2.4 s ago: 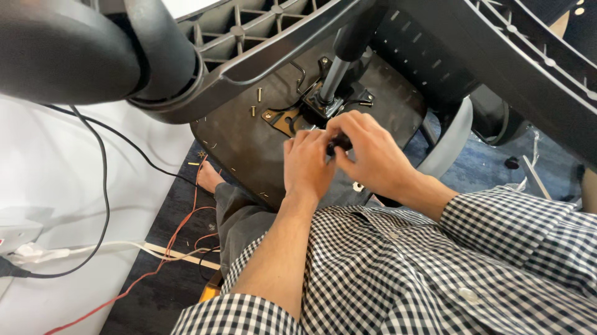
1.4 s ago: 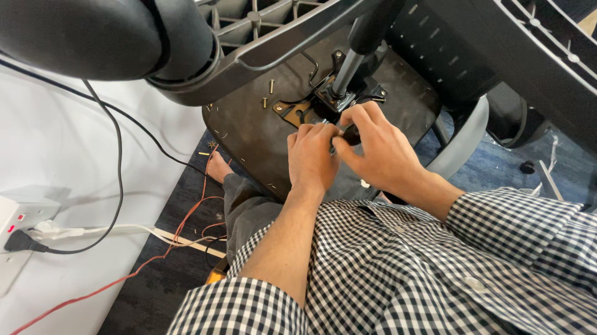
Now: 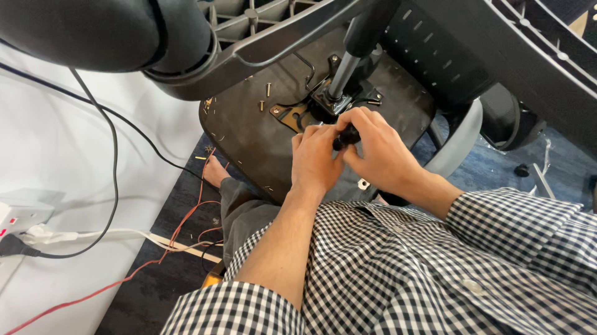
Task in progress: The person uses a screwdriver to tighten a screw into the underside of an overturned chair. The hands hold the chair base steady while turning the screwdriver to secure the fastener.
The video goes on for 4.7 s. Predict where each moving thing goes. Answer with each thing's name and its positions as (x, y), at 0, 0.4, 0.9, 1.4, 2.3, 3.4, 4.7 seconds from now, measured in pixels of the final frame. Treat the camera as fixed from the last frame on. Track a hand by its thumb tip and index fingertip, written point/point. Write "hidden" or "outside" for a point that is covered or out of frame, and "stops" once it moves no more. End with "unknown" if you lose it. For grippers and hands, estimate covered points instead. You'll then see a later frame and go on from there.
right hand: (346, 148)/(341, 125) (349, 146)/(349, 126) (351, 142)/(359, 122) (349, 148)/(350, 129) (349, 142)/(349, 121) (352, 145)/(351, 129) (353, 143)/(351, 123)

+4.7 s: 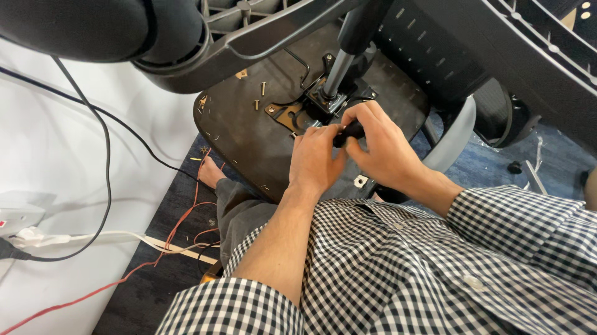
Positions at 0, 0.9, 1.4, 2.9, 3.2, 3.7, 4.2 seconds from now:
black-handled screwdriver: (349, 133) (351, 140) (351, 137) (352, 143) (350, 139) (346, 146) (350, 144)
left hand: (345, 149)/(344, 130) (343, 153)/(345, 134) (342, 153)/(343, 131) (345, 158)/(344, 133) (344, 152)/(346, 130) (339, 160)/(343, 141) (350, 156)/(348, 141)
right hand: (349, 141)/(347, 122) (348, 149)/(349, 130) (348, 143)/(350, 128) (344, 150)/(356, 135) (347, 148)/(351, 129) (343, 160)/(339, 139) (413, 90)/(439, 70)

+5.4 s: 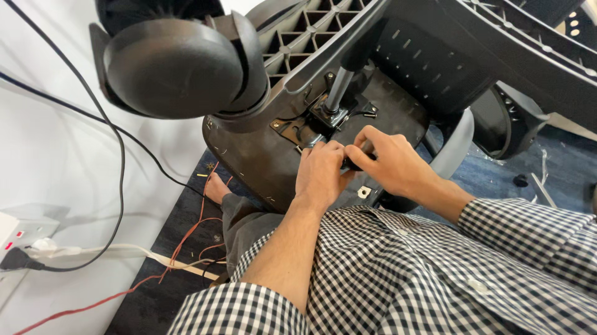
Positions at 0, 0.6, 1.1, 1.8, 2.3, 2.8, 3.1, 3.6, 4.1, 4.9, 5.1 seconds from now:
black-handled screwdriver: (355, 158) (354, 136) (353, 141) (350, 147) (349, 148) (350, 145) (350, 149) stops
left hand: (355, 175)/(349, 159) (345, 155)/(345, 136) (349, 155)/(347, 134) (346, 160)/(341, 143) (348, 159)/(345, 142) (342, 157)/(343, 144) (340, 158)/(345, 145) (338, 164)/(339, 150) (344, 162)/(341, 139) (342, 164)/(342, 143) (334, 159)/(339, 146)
right hand: (349, 151)/(359, 148) (351, 144)/(351, 125) (352, 151)/(350, 131) (348, 154)/(347, 136) (348, 158)/(344, 137) (346, 156)/(348, 137) (344, 157)/(348, 139) (344, 157)/(346, 138) (345, 155)/(344, 139) (345, 160)/(344, 134) (340, 162)/(343, 136)

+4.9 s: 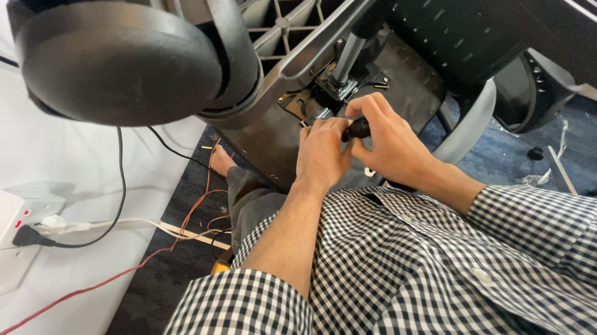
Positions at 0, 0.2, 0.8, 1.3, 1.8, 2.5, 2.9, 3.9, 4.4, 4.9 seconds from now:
right hand: (353, 142)/(353, 114) (348, 144)/(352, 117) (353, 139)/(354, 119) (354, 142)/(354, 123) (350, 139)/(355, 120) (350, 140)/(353, 123) (351, 137)/(352, 122) (348, 148)/(345, 129) (349, 142)/(351, 123) (353, 133)/(359, 119)

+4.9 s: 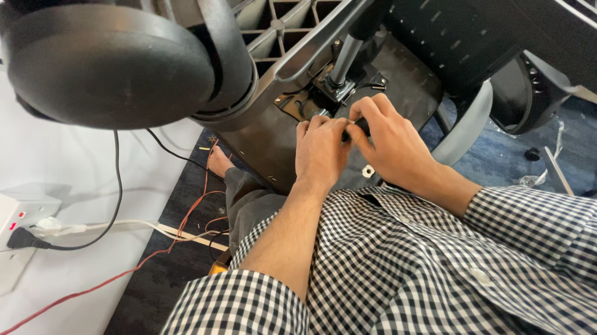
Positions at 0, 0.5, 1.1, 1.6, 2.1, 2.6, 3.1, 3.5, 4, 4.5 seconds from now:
left hand: (348, 141)/(350, 127) (348, 146)/(346, 123) (352, 143)/(347, 127) (340, 146)/(340, 130) (342, 146)/(339, 132) (349, 143)/(345, 122) (347, 143)/(347, 126) (349, 148)/(347, 128) (349, 147)/(347, 123) (346, 145)/(342, 128)
right hand: (353, 134)/(358, 119) (349, 137)/(352, 117) (351, 141)/(349, 121) (346, 142)/(351, 121) (344, 143)/(350, 126) (351, 136)/(352, 119) (348, 144)/(345, 128) (348, 138)/(349, 121) (355, 133)/(359, 118) (347, 140)/(349, 122)

